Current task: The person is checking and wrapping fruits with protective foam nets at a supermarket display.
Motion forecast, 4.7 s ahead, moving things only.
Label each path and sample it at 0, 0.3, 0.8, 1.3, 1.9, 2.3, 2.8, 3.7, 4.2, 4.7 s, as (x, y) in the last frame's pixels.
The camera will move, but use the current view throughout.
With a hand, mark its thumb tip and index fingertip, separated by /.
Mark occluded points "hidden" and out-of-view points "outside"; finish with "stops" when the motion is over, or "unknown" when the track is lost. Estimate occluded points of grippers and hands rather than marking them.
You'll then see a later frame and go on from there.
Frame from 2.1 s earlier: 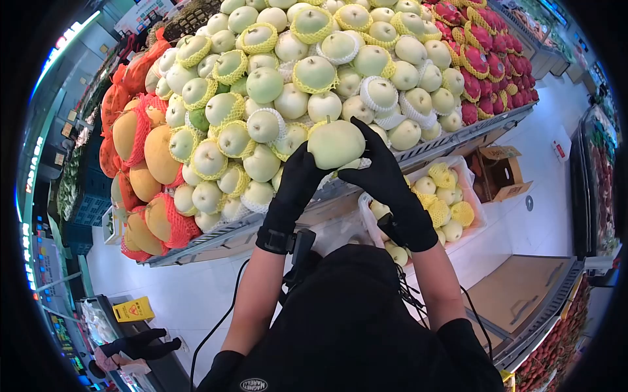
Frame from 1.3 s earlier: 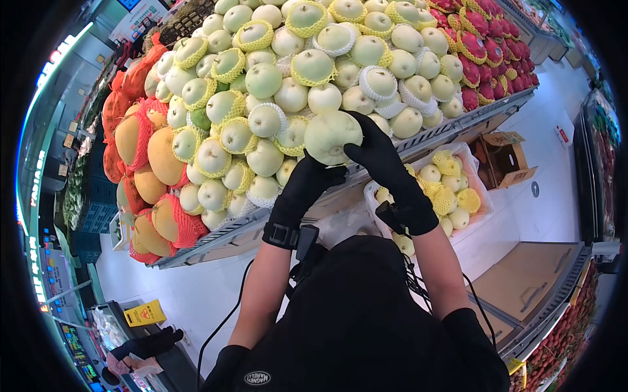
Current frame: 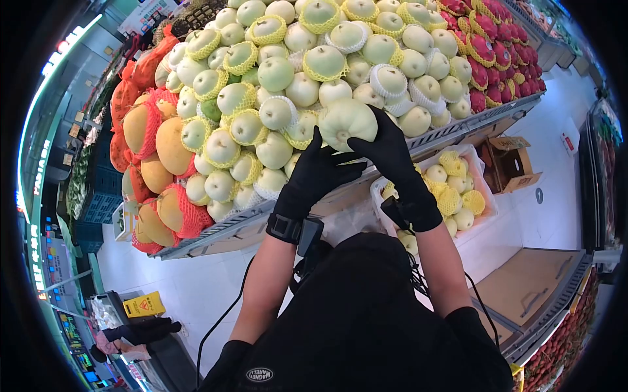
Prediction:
pale green melon: (347, 124) (346, 128) (316, 123) (322, 116) (331, 120) (327, 132) (325, 143) (374, 147) (363, 146) (337, 153)
left hand: (332, 139)/(351, 135) (311, 125)/(337, 127) (304, 125)/(324, 114) (307, 120)/(334, 111) (324, 129)/(342, 120) (321, 144)/(324, 124) (339, 165)/(328, 137) (386, 181)/(361, 123) (344, 153)/(353, 133) (318, 146)/(332, 141)
right hand: (348, 141)/(359, 108) (344, 150)/(360, 106) (347, 153)/(354, 109) (344, 125)/(347, 97) (353, 121)/(352, 101) (332, 161)/(347, 106) (330, 174)/(342, 114) (367, 177)/(385, 123) (378, 177)/(395, 127) (431, 184)/(432, 182)

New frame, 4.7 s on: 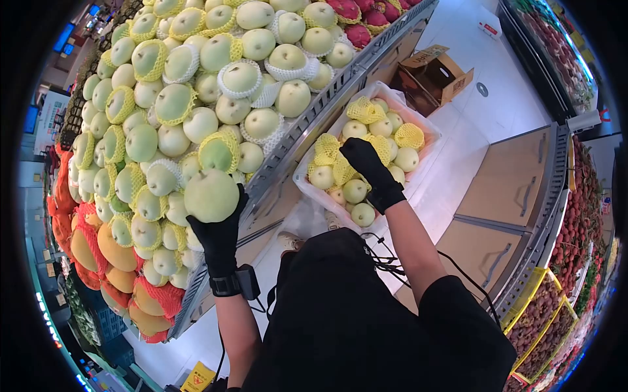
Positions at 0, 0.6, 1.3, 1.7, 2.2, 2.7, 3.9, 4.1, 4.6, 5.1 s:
pale green melon: (211, 196) (195, 195) (171, 208) (148, 226) (130, 254) (125, 268) (132, 277) (127, 280) stops
yellow foam net: (365, 111) (362, 108) (358, 104) (309, 113) (188, 170) (132, 223) (136, 242) (137, 244) (133, 243) (129, 244)
left hand: (183, 209)/(207, 182) (192, 195)/(192, 185) (157, 222)/(174, 194) (134, 247)/(161, 207) (130, 270)/(136, 237) (126, 277)/(136, 245) (133, 288)/(137, 264) (131, 286)/(131, 268) (126, 296)/(130, 264) (126, 288)/(131, 260)
right hand: (343, 151)/(344, 148) (349, 122)/(348, 115) (371, 115)/(371, 101) (315, 113)/(315, 105) (186, 188)/(177, 176) (136, 239)/(125, 239) (116, 241)/(111, 237) (121, 241)/(116, 247) (108, 243)/(106, 229) (119, 264)/(119, 246)

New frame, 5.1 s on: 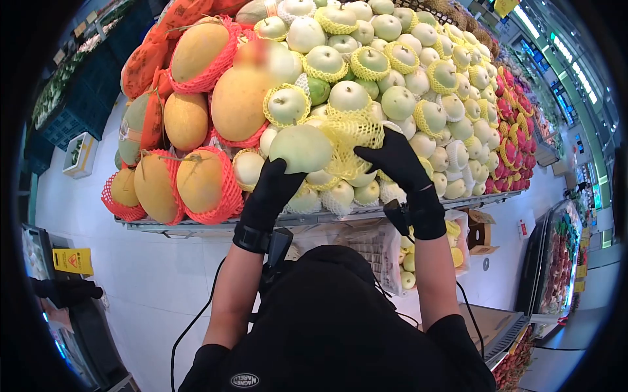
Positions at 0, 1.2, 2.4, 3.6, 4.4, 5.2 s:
pale green melon: (300, 149) (332, 103) (325, 103) stops
yellow foam net: (350, 142) (388, 131) (350, 134) (339, 151) (333, 135) (343, 140)
left hand: (277, 157)/(302, 144) (340, 123)/(324, 86) (327, 130)/(327, 116) (315, 155)/(330, 115) (299, 121)/(306, 122) (319, 152)/(307, 111)
right hand: (358, 148)/(359, 135) (401, 135)/(399, 133) (374, 135)/(367, 125) (375, 142)/(363, 127) (377, 140)/(368, 123) (369, 131)/(371, 121)

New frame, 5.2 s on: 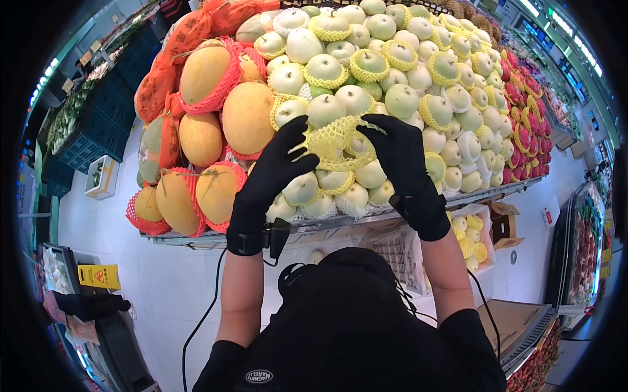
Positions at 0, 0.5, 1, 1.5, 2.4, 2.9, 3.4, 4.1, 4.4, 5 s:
pale green melon: (327, 111) (327, 111) (327, 111) (327, 111) (321, 111) (386, 84) (444, 88) (427, 92) (428, 94) (422, 94)
yellow foam net: (339, 143) (326, 149) (330, 141) (317, 143) (269, 138) (296, 114) (348, 100) (412, 65) (418, 74) (400, 70)
left hand: (317, 157)/(305, 120) (310, 141)/(301, 137) (317, 158)/(310, 132) (302, 162)/(297, 129) (264, 159)/(250, 136) (291, 140)/(277, 120) (347, 122)/(329, 100) (404, 99)/(415, 70) (415, 100)/(426, 72) (400, 84)/(389, 64)
right hand: (364, 132)/(365, 122) (371, 113)/(375, 95) (355, 131)/(357, 119) (335, 142)/(338, 125) (327, 131)/(316, 93) (382, 108)/(391, 63) (438, 96)/(433, 79) (434, 99)/(424, 77) (438, 104)/(420, 83) (423, 108)/(415, 78)

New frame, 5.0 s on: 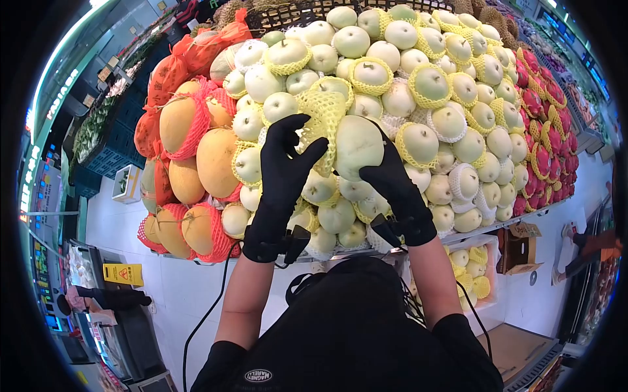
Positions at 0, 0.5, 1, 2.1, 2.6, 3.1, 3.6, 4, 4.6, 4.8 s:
pale green melon: (358, 147) (335, 144) (302, 141) (296, 148) (312, 150) (328, 149) (329, 147) (326, 145) stops
yellow foam net: (321, 122) (300, 126) (287, 121) (302, 131) (317, 135) (328, 135) stops
left hand: (319, 143)/(306, 119) (298, 142)/(298, 127) (308, 165)/(297, 138) (297, 160)/(288, 130) (321, 166)/(302, 126) (297, 147)/(298, 138) (293, 152)/(286, 142) (294, 154)/(286, 144) (303, 153)/(299, 148) (297, 158)/(294, 160)
right hand: (351, 170)/(355, 122) (318, 172)/(345, 114) (313, 162)/(335, 112) (333, 145)/(337, 133) (334, 149)/(329, 122) (351, 146)/(339, 132) (346, 144)/(343, 128) (338, 142)/(340, 126) stops

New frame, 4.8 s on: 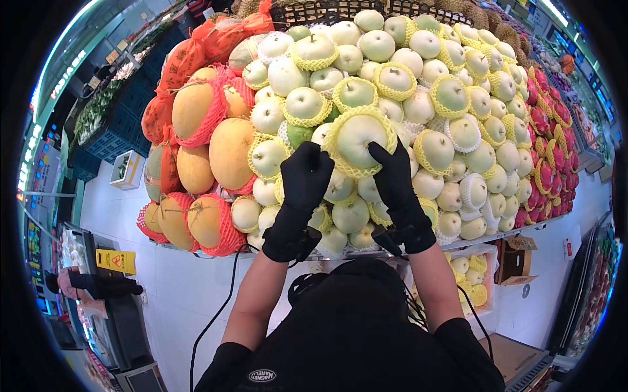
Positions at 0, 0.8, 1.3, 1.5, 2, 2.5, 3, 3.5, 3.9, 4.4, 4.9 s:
pale green melon: (361, 141) (351, 149) (334, 157) (332, 157) (328, 158) (329, 156) (330, 147) (336, 146) (333, 150) (351, 166) (359, 166)
yellow foam net: (360, 132) (351, 143) (334, 154) (332, 156) (327, 158) (328, 156) (328, 147) (330, 149) (330, 152) (345, 165) (352, 166)
left hand: (326, 154)/(321, 156) (340, 166)/(322, 125) (318, 162)/(304, 131) (311, 160)/(302, 133) (309, 163)/(306, 140) (310, 163)/(312, 142) (314, 151)/(319, 132) (337, 169)/(320, 131) (338, 167)/(328, 138) (323, 158)/(346, 153) (348, 174)/(347, 156)
right hand: (372, 145)/(371, 127) (365, 153)/(367, 130) (348, 154)/(349, 133) (344, 153)/(344, 133) (355, 144)/(340, 138) (353, 144)/(342, 128) (331, 184)/(346, 116) (331, 178)/(360, 115) (326, 194)/(354, 115) (331, 198)/(364, 125) (337, 198)/(368, 129)

